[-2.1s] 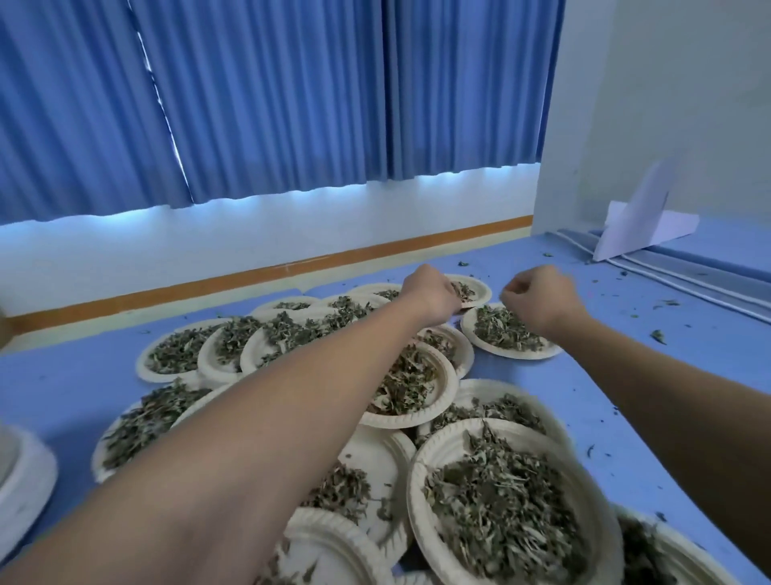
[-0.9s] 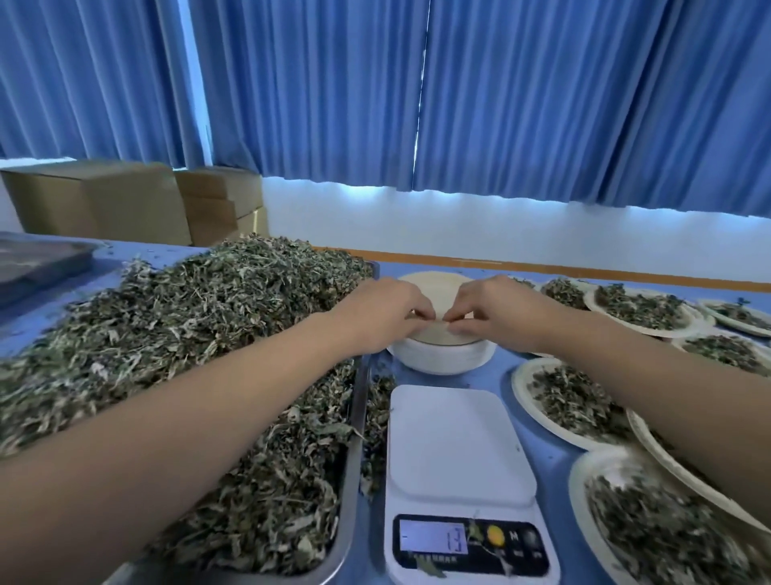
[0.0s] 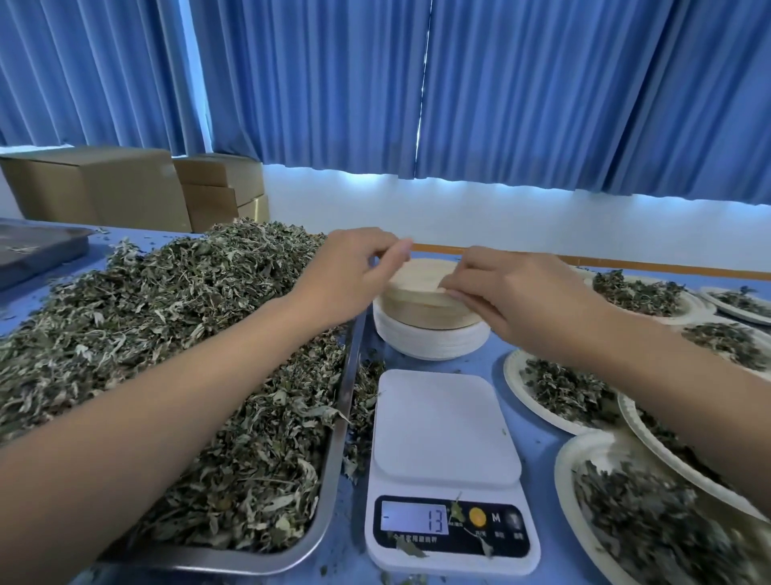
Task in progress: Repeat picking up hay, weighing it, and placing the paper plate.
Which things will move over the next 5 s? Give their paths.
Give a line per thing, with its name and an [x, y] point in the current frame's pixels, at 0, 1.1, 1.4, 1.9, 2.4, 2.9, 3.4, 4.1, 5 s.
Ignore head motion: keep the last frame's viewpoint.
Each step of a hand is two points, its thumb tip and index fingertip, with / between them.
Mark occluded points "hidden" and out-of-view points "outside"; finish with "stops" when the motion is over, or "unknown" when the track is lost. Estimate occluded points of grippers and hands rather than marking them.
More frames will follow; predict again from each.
beige paper plate: [426, 281] [444, 404] [444, 404] [444, 404] [444, 404] [444, 404] [444, 399] [474, 403] outside
large handful of dried hay: hidden hidden [307, 352] [434, 354] [465, 399] [465, 399] [465, 399] [476, 395] outside
left hand: [407, 240]/[395, 272] [293, 408]/[309, 385] [305, 352]/[319, 324] [443, 358]/[443, 326] [414, 370]/[418, 345] [291, 368]/[288, 383] [393, 355]/[376, 357] [418, 367]/[405, 363] outside
right hand: [452, 286]/[443, 287] outside outside outside outside outside outside [520, 369]/[499, 372] outside

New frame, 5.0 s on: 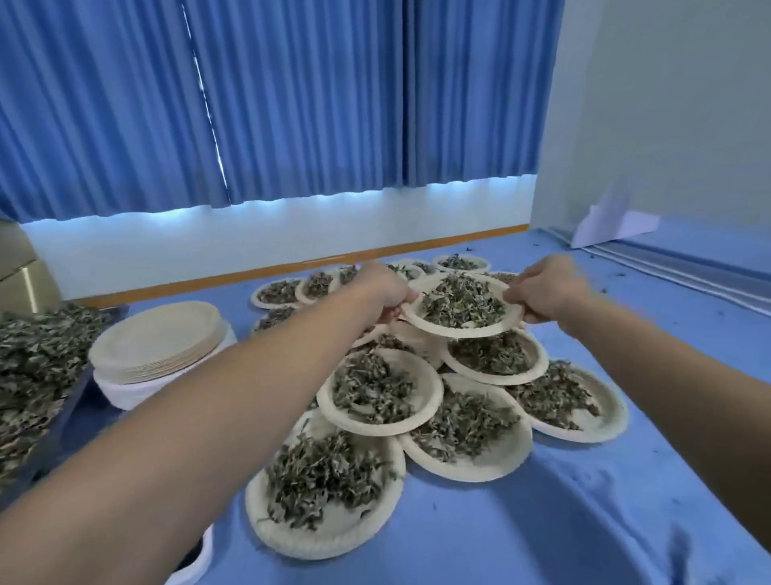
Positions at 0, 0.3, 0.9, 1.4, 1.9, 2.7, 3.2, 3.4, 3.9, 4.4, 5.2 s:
beige paper plate: [461, 306] [530, 286] [554, 311] [540, 310] [540, 310] hidden hidden hidden hidden hidden hidden
beige paper plate: [157, 334] [157, 334] [157, 334] [157, 334] [157, 334] [160, 334] [156, 333] [145, 332] [138, 441] [137, 460] [137, 460]
large handful of dried hay: [461, 302] [531, 283] [554, 308] [544, 309] [544, 309] hidden hidden hidden hidden hidden hidden
left hand: [415, 300]/[404, 301] [492, 288]/[479, 283] [511, 304]/[503, 292] [492, 288]/[496, 289] [324, 278]/[329, 282] [124, 363]/[138, 370] [126, 355]/[128, 368] [108, 350]/[117, 359] [4, 445]/[15, 461] [2, 497]/[26, 458] outside
right hand: [509, 299]/[519, 299] [581, 275]/[577, 278] [605, 313]/[603, 315] [597, 306]/[595, 304] [345, 278]/[350, 285] [163, 345]/[182, 351] [200, 338]/[166, 344] [184, 333]/[141, 334] [159, 489]/[125, 491] outside outside

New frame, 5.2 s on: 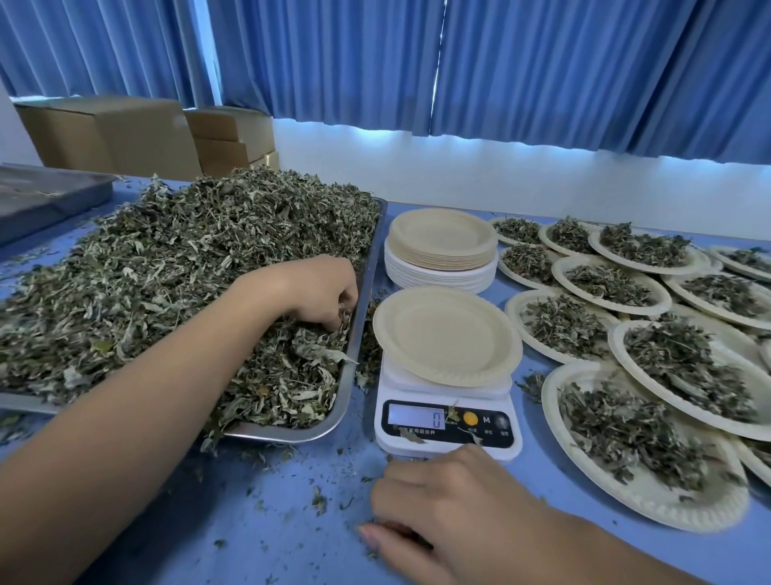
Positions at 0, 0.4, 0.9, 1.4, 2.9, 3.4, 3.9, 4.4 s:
handful of dried hay: hidden hidden [332, 301] [341, 314] [449, 331] stops
left hand: [331, 328]/[328, 311] [327, 368]/[349, 311] [335, 316]/[347, 298] [328, 340]/[354, 303] [329, 319]/[343, 303] [328, 320]/[342, 313] [345, 318]/[378, 282] [328, 337]/[337, 315]

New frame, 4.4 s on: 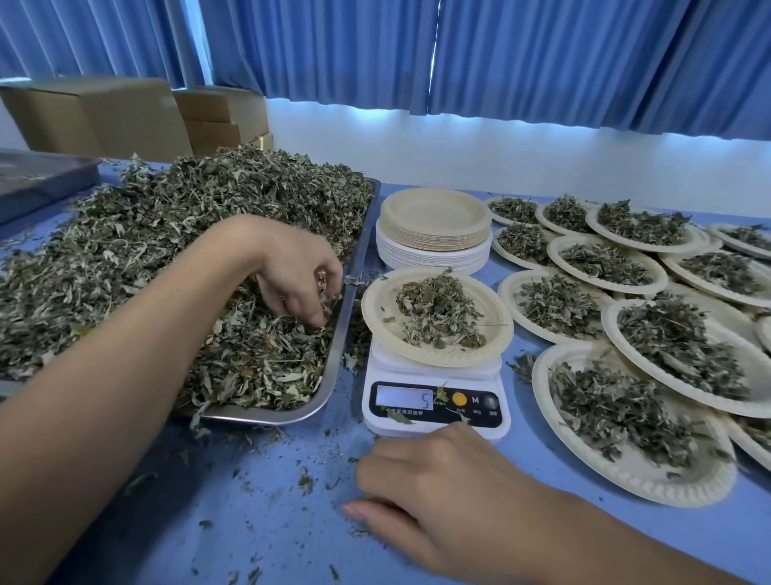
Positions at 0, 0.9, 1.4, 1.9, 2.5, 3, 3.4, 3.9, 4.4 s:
pinch of dried hay: hidden [371, 239] [429, 274] [429, 274] hidden hidden hidden hidden hidden
pinch of dried hay: hidden hidden hidden hidden hidden [319, 284] [331, 251] [415, 279] [415, 317]
left hand: [317, 319]/[327, 297] [378, 267]/[377, 254] [335, 313]/[334, 294] [309, 365]/[320, 344] [303, 357]/[319, 340] [329, 270]/[324, 259] [332, 245]/[322, 234] [423, 277]/[419, 265] [367, 267]/[364, 256]
right hand: [348, 503]/[381, 503] [349, 496]/[385, 502] [351, 498]/[390, 502] [348, 506]/[390, 503] [349, 499]/[389, 504] [348, 502]/[387, 504] [350, 506]/[393, 504] stops

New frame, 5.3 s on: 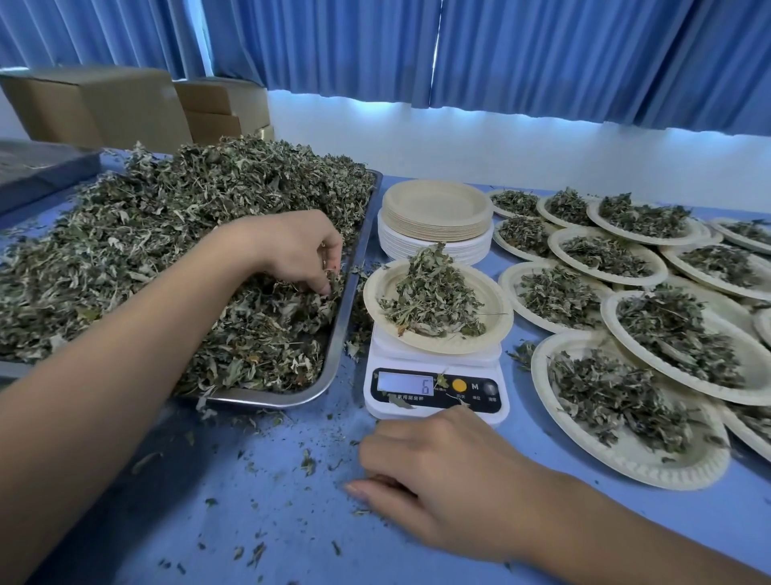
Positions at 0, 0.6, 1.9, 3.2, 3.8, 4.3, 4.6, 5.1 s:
beige paper plate: [437, 305] [437, 305] [488, 255] outside [763, 242] stops
handful of dried hay: [436, 302] [436, 302] [489, 248] outside [759, 237] stops
left hand: [329, 295]/[332, 275] [336, 279]/[337, 266] [499, 255]/[454, 200] outside/[753, 213] [758, 196]/[750, 183] [549, 193]/[544, 199] [432, 219]/[440, 226] [433, 225]/[434, 232]
right hand: [352, 485]/[397, 481] [352, 486]/[398, 484] [548, 258]/[551, 263] outside outside [579, 193]/[570, 206] [460, 212]/[439, 216] [437, 222]/[444, 242]

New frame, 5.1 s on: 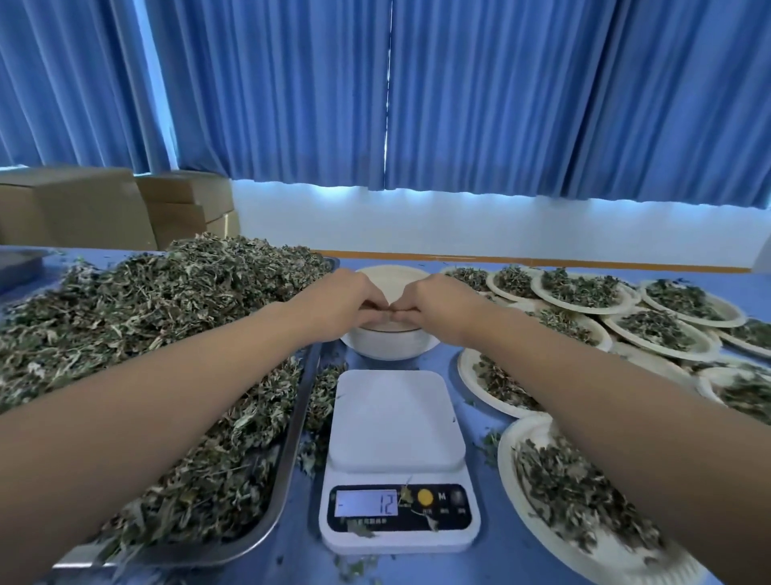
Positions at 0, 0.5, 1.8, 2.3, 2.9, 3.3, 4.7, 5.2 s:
beige paper plate: [390, 289] [389, 291] [389, 281] [381, 287] [396, 407] stops
small handful of dried hay: hidden hidden hidden hidden hidden hidden [293, 309] [370, 393]
left hand: [387, 315]/[389, 321] [386, 319]/[390, 315] [385, 287]/[383, 291] [353, 255]/[356, 268] [286, 410]/[299, 374] [283, 423]/[295, 384] [308, 332]/[281, 327] [332, 345]/[334, 332]
right hand: [390, 313]/[400, 331] [393, 312]/[394, 324] [416, 287]/[423, 297] [412, 296]/[403, 295] [357, 520]/[392, 537] outside outside outside

